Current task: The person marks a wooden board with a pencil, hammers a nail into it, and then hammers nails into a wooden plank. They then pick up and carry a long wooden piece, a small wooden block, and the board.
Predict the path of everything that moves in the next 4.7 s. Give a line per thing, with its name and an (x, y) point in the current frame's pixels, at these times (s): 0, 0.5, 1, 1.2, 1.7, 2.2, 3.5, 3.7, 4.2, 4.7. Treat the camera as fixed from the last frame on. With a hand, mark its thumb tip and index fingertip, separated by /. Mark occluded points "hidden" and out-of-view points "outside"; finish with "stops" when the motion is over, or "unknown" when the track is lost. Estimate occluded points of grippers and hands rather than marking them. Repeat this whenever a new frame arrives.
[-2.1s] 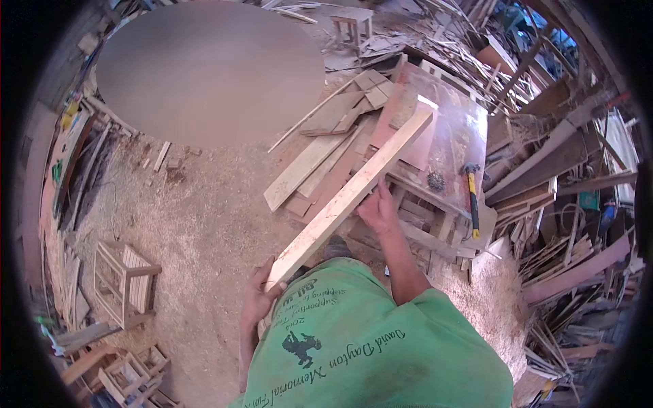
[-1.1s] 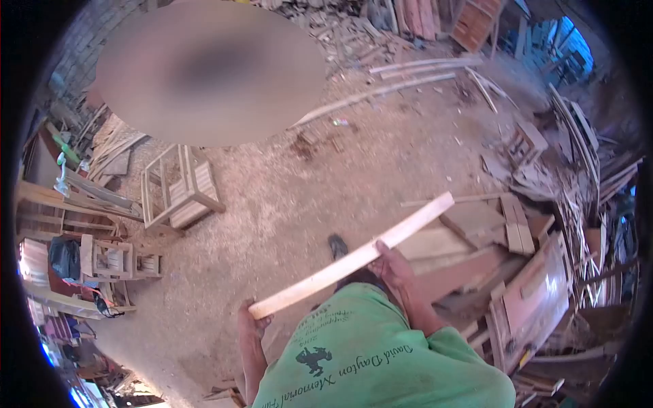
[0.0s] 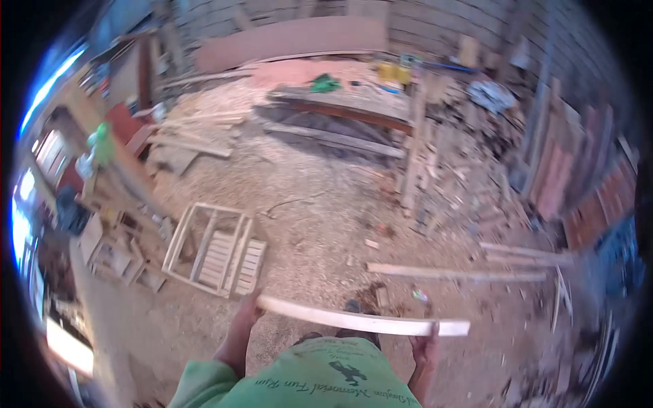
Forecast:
long pale wooden piece: (361, 322) (359, 226) (340, 148) (350, 139) (370, 125) (372, 113) (383, 112) (384, 111) (385, 111) (395, 115)
left hand: (257, 288)/(260, 292) (269, 258)/(270, 261) (268, 141)/(267, 144) (284, 126)/(282, 129) (307, 139)/(309, 133) (329, 105)/(329, 103) (375, 109)/(379, 107) (374, 109)/(377, 107) (375, 107)/(375, 106) (389, 113)/(385, 112)
right hand: (438, 324)/(426, 319) (404, 189)/(401, 192) (381, 140)/(375, 145) (387, 137)/(381, 142) (398, 112)/(396, 116) (401, 112)/(403, 117) (380, 36)/(395, 32) (389, 34)/(392, 35) (390, 36)/(400, 36) (439, 50)/(442, 47)

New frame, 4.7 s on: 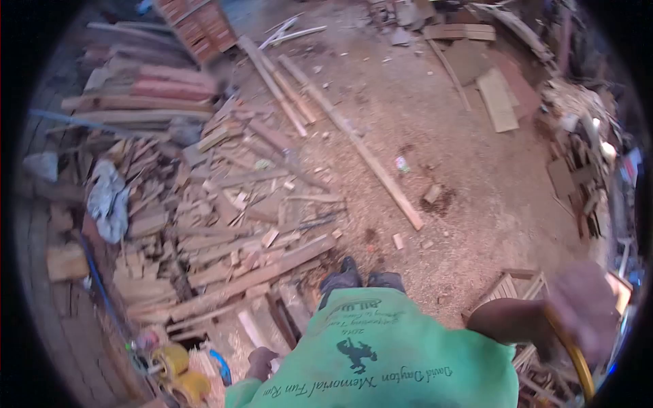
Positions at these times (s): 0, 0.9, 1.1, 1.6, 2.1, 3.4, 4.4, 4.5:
yellow pencil: (572, 352) (479, 272) (495, 214) (501, 219) (505, 208) hidden (528, 109) (531, 104)
left hand: (275, 345)/(274, 350) (359, 227)/(353, 232) (387, 210)/(380, 215) (406, 143)/(402, 147) (468, 77)/(465, 80) (521, 75)/(517, 77) (527, 84)/(523, 86) (527, 83)/(523, 86)
right hand: (561, 349)/(585, 339) (472, 271)/(474, 269) (491, 217)/(491, 219) (496, 219)/(498, 220) (502, 202)/(499, 203) (539, 119)/(537, 122) (526, 106)/(527, 107) (529, 102)/(530, 102)

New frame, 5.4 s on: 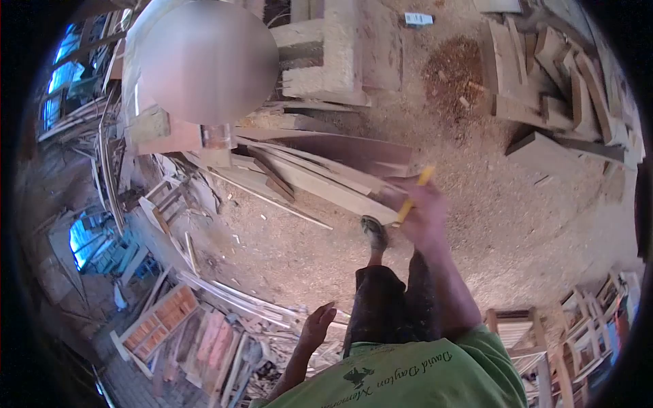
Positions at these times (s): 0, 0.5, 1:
reddish plywood board: (326, 166) (422, 247) (301, 325)
left hand: (332, 312)/(332, 307) (351, 323)/(353, 316) (287, 371)/(292, 362)

